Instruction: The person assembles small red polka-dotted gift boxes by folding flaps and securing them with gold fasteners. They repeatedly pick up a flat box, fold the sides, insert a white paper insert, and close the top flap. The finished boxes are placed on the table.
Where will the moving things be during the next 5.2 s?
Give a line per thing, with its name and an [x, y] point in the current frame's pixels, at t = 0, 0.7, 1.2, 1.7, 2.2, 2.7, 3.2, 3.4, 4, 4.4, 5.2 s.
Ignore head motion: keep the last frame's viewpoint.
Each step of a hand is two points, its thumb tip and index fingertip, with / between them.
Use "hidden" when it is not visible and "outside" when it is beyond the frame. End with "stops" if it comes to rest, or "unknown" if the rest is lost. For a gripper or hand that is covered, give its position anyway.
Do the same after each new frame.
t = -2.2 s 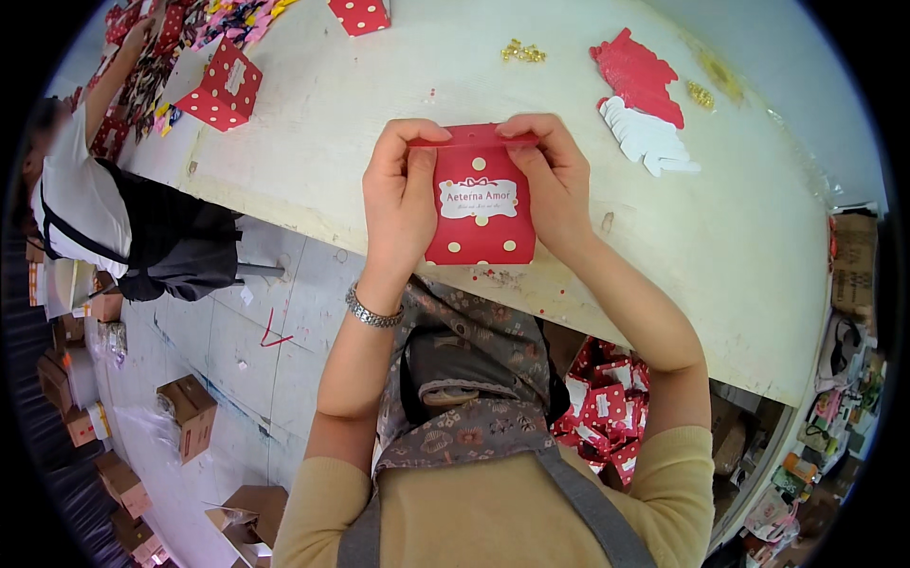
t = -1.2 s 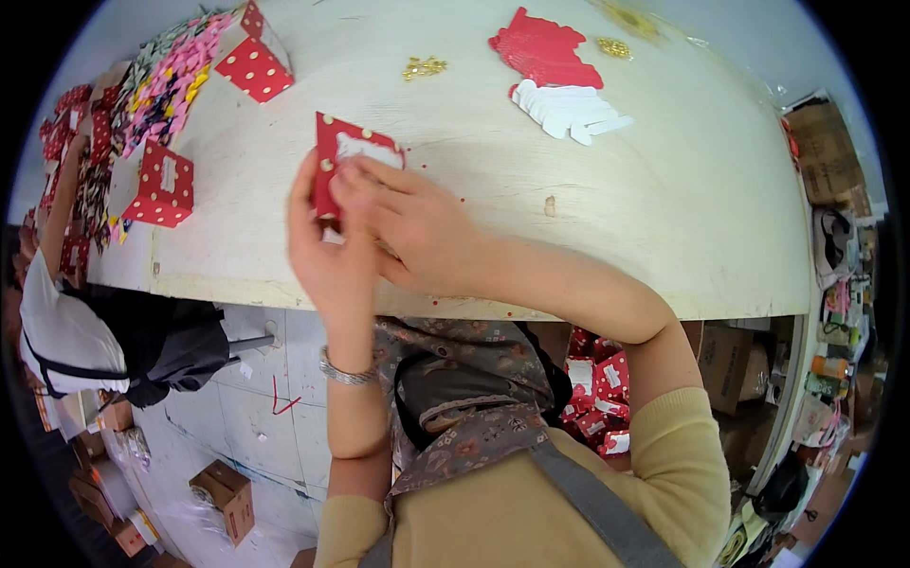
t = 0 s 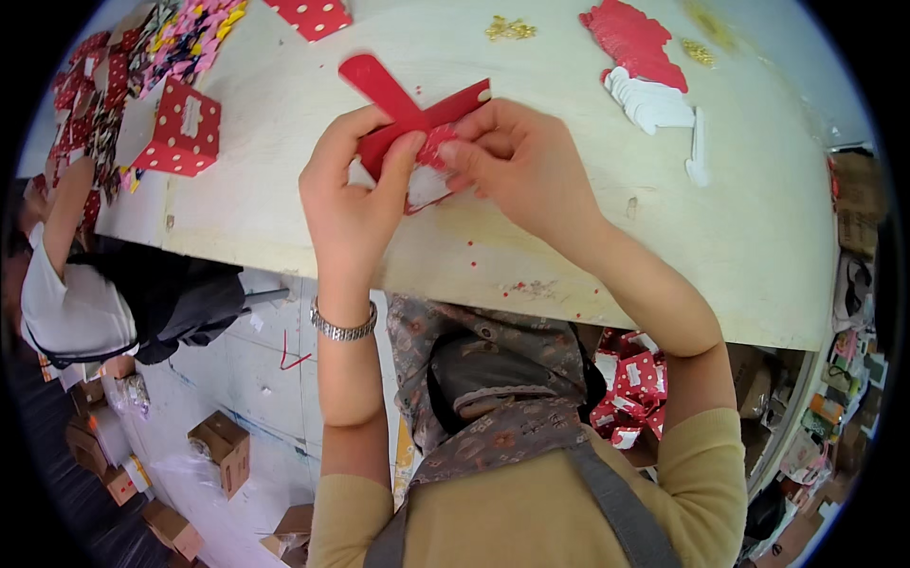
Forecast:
red polka-dot gift box: [424, 146] [441, 145] [439, 139] [436, 143] [426, 132] [405, 145] [430, 124] [426, 123] [428, 134] [423, 145] [431, 135]
red and white paper handle strip: [395, 102] [397, 117] [444, 162] [387, 160] [382, 128] [382, 100] [389, 147] [389, 150] [407, 184] [411, 189] [419, 183]
left hand: [410, 138]/[389, 120] [413, 148]/[394, 135] [418, 149]/[413, 131] [421, 169]/[405, 157] [426, 155]/[407, 139] [354, 121]/[379, 65] [388, 143]/[388, 120] [388, 151]/[395, 126] [408, 183]/[405, 160] [408, 181]/[410, 163] [415, 176]/[416, 155]
right hand: [453, 149]/[457, 151] [528, 61]/[527, 59] [459, 158]/[449, 138] [466, 156]/[454, 134] [460, 151]/[450, 120] [443, 156]/[444, 131] [437, 162]/[450, 138] [437, 162]/[454, 134] [455, 169]/[457, 156] [449, 166]/[455, 151] [460, 168]/[471, 154]

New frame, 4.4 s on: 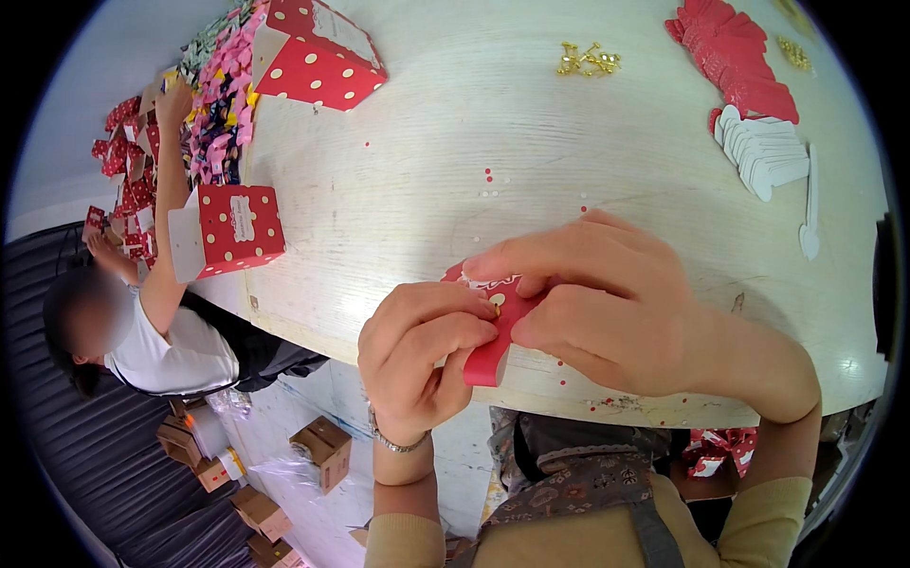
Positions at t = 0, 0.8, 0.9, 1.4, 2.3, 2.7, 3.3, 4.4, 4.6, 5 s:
red polka-dot gift box: [498, 295] [506, 281] [509, 285] [508, 314] hidden hidden hidden hidden hidden hidden
red polka-dot gift box: [232, 230] [232, 230] [232, 230] [232, 230] [242, 248] [470, 299] [497, 303] [508, 292] [511, 277] [531, 266]
red and white paper handle strip: [486, 361] [495, 351] [497, 351] [495, 300] hidden hidden hidden hidden hidden hidden
left hand: [487, 327]/[484, 323] [494, 319]/[491, 312] [495, 320]/[489, 315] [495, 297]/[469, 279] [249, 249]/[230, 252] [438, 354]/[381, 329] [436, 303]/[436, 300] [410, 292]/[424, 230] [410, 278]/[432, 216] [451, 241]/[451, 213]
right hand: [530, 327]/[533, 325] [542, 328]/[552, 328] [537, 323]/[551, 325] [529, 301]/[540, 286] [658, 448]/[638, 416] [539, 314]/[564, 263] [539, 298]/[540, 263] [527, 295]/[556, 255] [530, 265]/[560, 243] [552, 208]/[558, 183]

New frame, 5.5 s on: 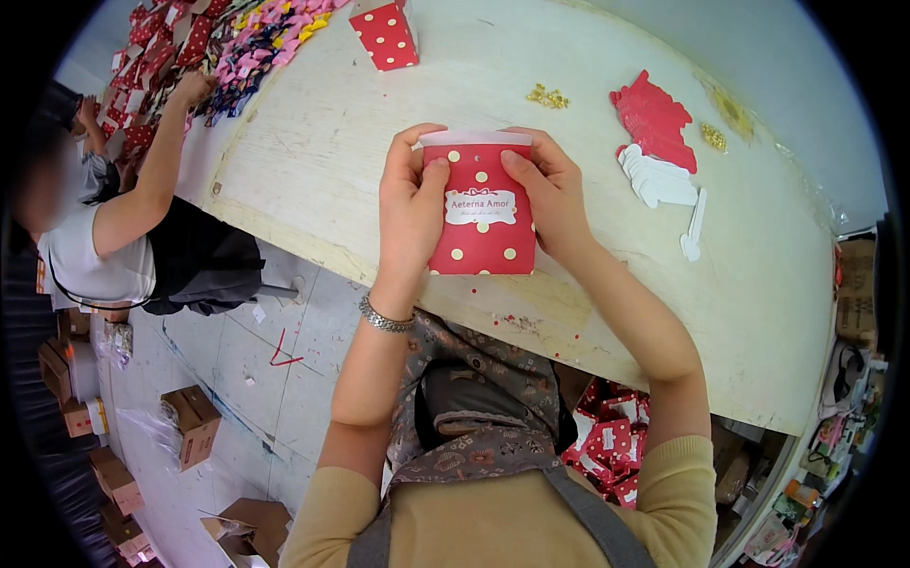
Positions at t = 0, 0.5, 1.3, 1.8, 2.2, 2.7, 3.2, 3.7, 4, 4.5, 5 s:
red polka-dot gift box: [481, 204] [481, 215] [475, 227] [479, 156] [467, 174] [468, 176] [459, 180] [472, 178] [468, 177] [480, 172] [467, 177]
red and white paper handle strip: [694, 223] [694, 223] [694, 223] [694, 223] [699, 220] [637, 180] [445, 130] [443, 164] [430, 164] [480, 184] [449, 128]
left hand: [442, 152]/[439, 131] [433, 165]/[447, 156] [450, 179]/[451, 179] [465, 187]/[455, 160] [438, 154]/[430, 142] [444, 152]/[438, 146] [448, 170]/[441, 153] [453, 173]/[444, 165] [455, 171]/[446, 160] [453, 174]/[456, 160] [463, 170]/[450, 157]
right hand: [506, 153]/[493, 136] [508, 165]/[496, 155] [496, 187]/[486, 183] [479, 212]/[478, 166] [686, 242]/[701, 240] [612, 215]/[627, 215] [474, 187]/[482, 170] [551, 110]/[556, 104] [519, 168]/[515, 157] [482, 180]/[481, 169] [490, 162]/[489, 142]

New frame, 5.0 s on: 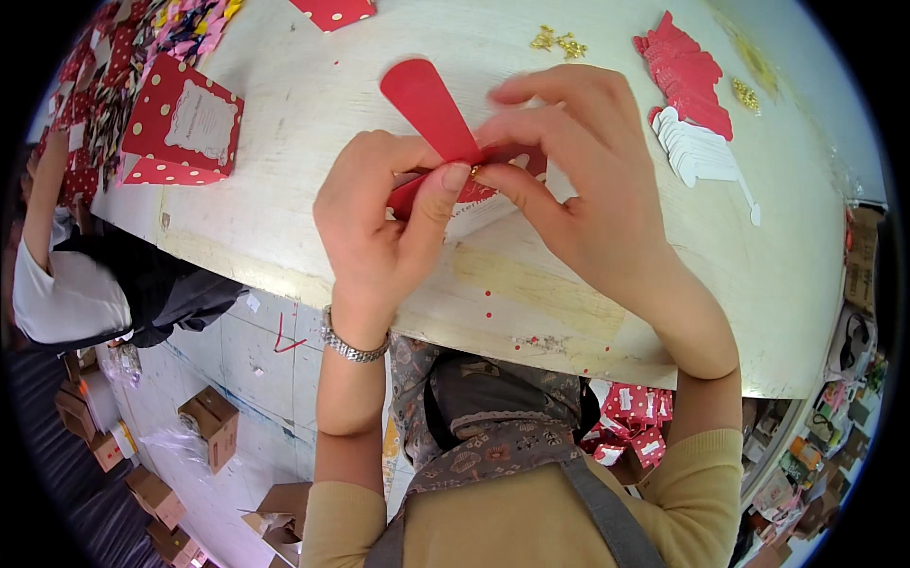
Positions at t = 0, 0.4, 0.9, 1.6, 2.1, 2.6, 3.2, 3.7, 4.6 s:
red polka-dot gift box: [469, 185] [458, 198] [446, 177] [458, 168] [452, 183] [452, 201] [446, 210] [459, 239] hidden
red polka-dot gift box: [334, 11] [334, 11] [334, 11] [334, 11] [334, 11] [334, 11] [334, 11] [334, 11] [508, 169]
red and white paper handle strip: [434, 114] [414, 106] [433, 164] [418, 180] [432, 252] [436, 251] [436, 244] [435, 195] hidden
small gold fastener: [473, 170] [463, 178] [457, 191] [453, 199] hidden hidden hidden hidden hidden
left hand: [460, 170]/[439, 155] [352, 145]/[420, 82] [416, 160]/[422, 133] [422, 184]/[425, 166] [438, 253]/[426, 241] [427, 239]/[422, 235] [424, 242]/[435, 181] [458, 230]/[438, 177] [552, 217]/[540, 202]
right hand: [500, 157]/[501, 134] [480, 179]/[492, 156] [471, 198]/[484, 180] [462, 209]/[494, 187] [465, 247]/[477, 221] [467, 239]/[492, 219] [474, 237]/[500, 227] [466, 229]/[485, 203] [526, 262]/[583, 215]

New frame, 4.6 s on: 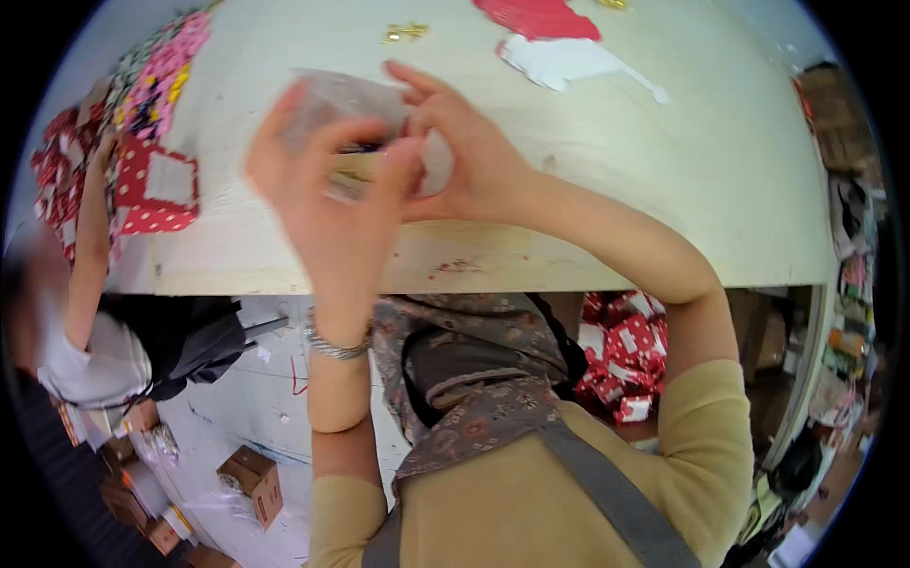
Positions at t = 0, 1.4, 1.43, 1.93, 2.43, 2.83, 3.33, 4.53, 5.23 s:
red polka-dot gift box: [363, 135] [384, 151] [385, 150] [382, 150] [387, 170] [390, 174] [353, 133] [371, 148] [364, 151]
red and white paper handle strip: [637, 77] [637, 77] [637, 77] [637, 77] [637, 77] [637, 77] [637, 77] [655, 94] [339, 91]
left hand: [380, 145]/[354, 135] [295, 140]/[309, 149] [296, 138]/[309, 146] [301, 127]/[297, 123] [294, 143]/[313, 138] [299, 144]/[300, 118] [356, 158]/[320, 133] [312, 151]/[302, 147] [311, 150]/[301, 141]
right hand: [398, 197]/[417, 137] [354, 107]/[369, 97] [353, 100]/[367, 90] [357, 98]/[354, 95] [365, 112]/[350, 126] [362, 115]/[346, 119] [365, 166]/[359, 145] [675, 138]/[677, 131] [371, 154]/[382, 151]

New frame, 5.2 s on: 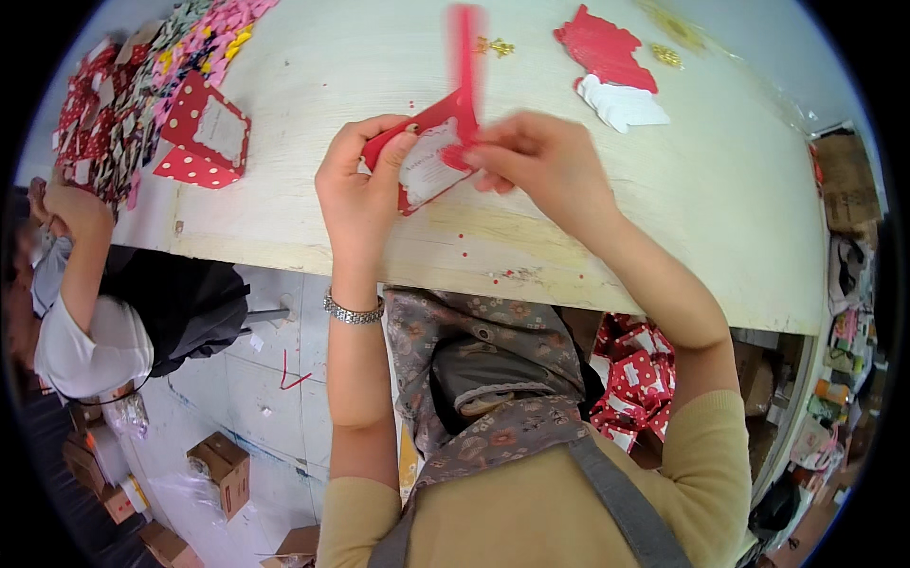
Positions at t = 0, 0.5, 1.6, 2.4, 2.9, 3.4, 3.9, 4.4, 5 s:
red polka-dot gift box: [424, 152] [428, 159] [427, 150] [418, 150] [425, 139] [434, 146] [411, 135] [414, 136] [420, 138]
red and white paper handle strip: [464, 85] [394, 102] [410, 124] [381, 124] [373, 138] [396, 212] [383, 120] [419, 89] [411, 110]
left hand: [408, 134]/[396, 123] [410, 154]/[392, 147] [414, 151]/[408, 139] [417, 161]/[401, 146] [429, 178]/[410, 153] [442, 188]/[427, 170] [418, 168]/[401, 141] [385, 153]/[390, 134] [393, 172]/[407, 145]
right hand: [474, 153]/[479, 152] [457, 129]/[476, 123] [441, 162]/[452, 143] [449, 161]/[454, 137] [458, 159]/[457, 144] [448, 184]/[456, 149] [436, 172]/[446, 140] [430, 168]/[454, 147] [427, 171]/[452, 142]

